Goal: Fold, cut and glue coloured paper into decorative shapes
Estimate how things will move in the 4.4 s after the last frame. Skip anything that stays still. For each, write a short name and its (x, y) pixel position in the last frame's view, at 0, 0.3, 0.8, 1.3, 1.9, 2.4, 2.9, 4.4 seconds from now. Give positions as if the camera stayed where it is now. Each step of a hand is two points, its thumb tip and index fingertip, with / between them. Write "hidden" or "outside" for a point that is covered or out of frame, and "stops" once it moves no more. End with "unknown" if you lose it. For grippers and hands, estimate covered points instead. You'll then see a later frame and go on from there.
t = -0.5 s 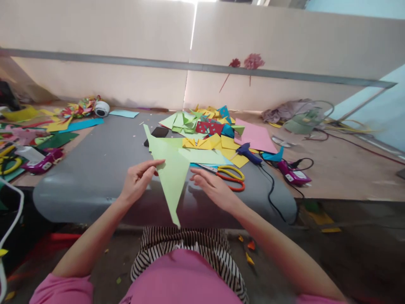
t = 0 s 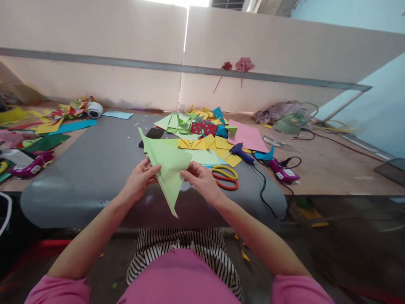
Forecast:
light green folded paper triangle: (169, 167) (171, 164) (172, 160) (169, 162) (175, 170) (174, 174) (178, 183) (169, 192)
left hand: (162, 164)/(157, 157) (166, 166)/(166, 167) (165, 161)/(161, 166) (163, 159)/(160, 161) (173, 173)/(168, 166) (169, 170)/(165, 165) (171, 179)/(161, 158) (162, 192)/(159, 182)
right hand: (180, 170)/(182, 171) (180, 170)/(179, 169) (177, 179)/(175, 173) (185, 182)/(171, 180) (181, 191)/(169, 192) (189, 179)/(177, 179) (196, 183)/(189, 179) (189, 204)/(198, 210)

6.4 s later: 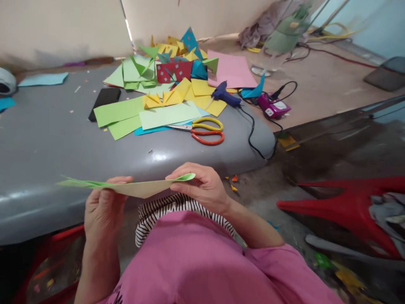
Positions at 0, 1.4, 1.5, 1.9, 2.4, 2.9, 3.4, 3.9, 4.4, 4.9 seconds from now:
light green folded paper triangle: (139, 188) (156, 177) (153, 177) (150, 179) (151, 180) (131, 146) (138, 124) (134, 131) (138, 138) (131, 143)
left hand: (116, 180)/(119, 186) (123, 169)/(127, 173) (119, 169)/(123, 174) (113, 172)/(122, 181) (112, 172)/(119, 180) (87, 125)/(97, 131) (99, 117)/(129, 127) (153, 142)/(149, 139) (154, 150)/(148, 146) (149, 153)/(144, 152)
right hand: (168, 186)/(164, 181) (191, 164)/(184, 166) (191, 165)/(185, 167) (189, 167)/(184, 171) (185, 168)/(183, 174) (175, 143)/(178, 155) (171, 119)/(180, 133) (171, 127)/(178, 141) (175, 127)/(180, 139) (184, 118)/(190, 131)

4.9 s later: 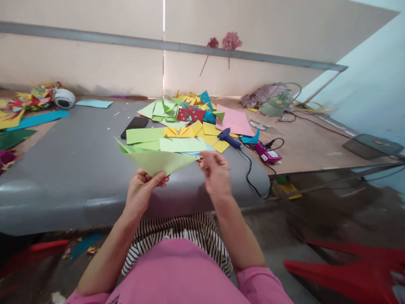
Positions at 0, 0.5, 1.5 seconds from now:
light green folded paper triangle: (156, 161) (166, 163) (165, 172)
left hand: (167, 171)/(161, 170) (166, 176)/(150, 154) (162, 166)/(162, 160)
right hand: (199, 151)/(201, 161) (183, 170)/(181, 159) (175, 173)/(174, 166)

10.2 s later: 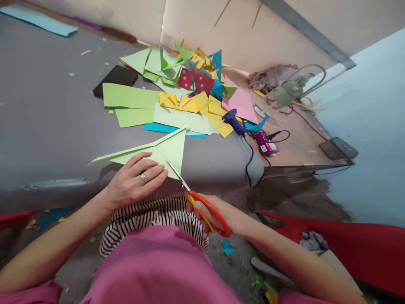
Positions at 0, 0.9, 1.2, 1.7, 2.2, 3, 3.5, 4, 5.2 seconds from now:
light green folded paper triangle: (161, 153) (161, 152) (161, 153) (159, 151) (160, 153) (158, 153) (156, 155) (154, 149) (156, 152)
scissors with orange and yellow handles: (194, 198) (191, 193) (189, 190) (186, 187) (186, 184) (185, 182) (201, 189) (218, 145) (219, 144)
left hand: (159, 175)/(169, 175) (159, 177)/(172, 175) (159, 176)/(170, 175) (160, 176)/(168, 175) (160, 177)/(169, 176) (160, 177)/(168, 175) (157, 174)/(167, 175) (150, 165)/(155, 166) (145, 157)/(143, 150)
right hand: (189, 201)/(190, 212) (184, 195)/(190, 207) (184, 191)/(187, 204) (180, 186)/(183, 201) (180, 182)/(184, 201) (175, 186)/(185, 197) (195, 194)/(200, 201) (218, 151)/(219, 142) (166, 155)/(170, 148)

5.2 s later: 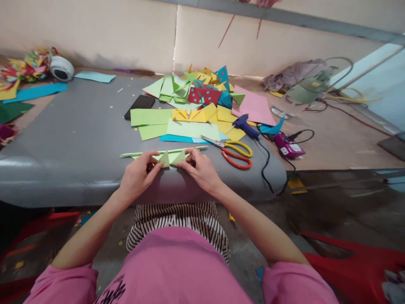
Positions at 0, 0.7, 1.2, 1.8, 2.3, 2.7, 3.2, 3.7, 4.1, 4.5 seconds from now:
left hand: (160, 162)/(158, 157) (161, 160)/(162, 158) (163, 160)/(166, 159) (165, 162)/(165, 160) (164, 157)/(163, 159) (167, 164)/(165, 160) (164, 164)/(167, 163) (168, 170)/(169, 164) (168, 170)/(170, 164) (167, 170)/(170, 161)
right hand: (177, 161)/(181, 155) (178, 160)/(177, 157) (177, 157)/(177, 160) (176, 156)/(176, 157) (172, 160)/(175, 159) (172, 163)/(174, 159) (173, 163)/(171, 159) stops

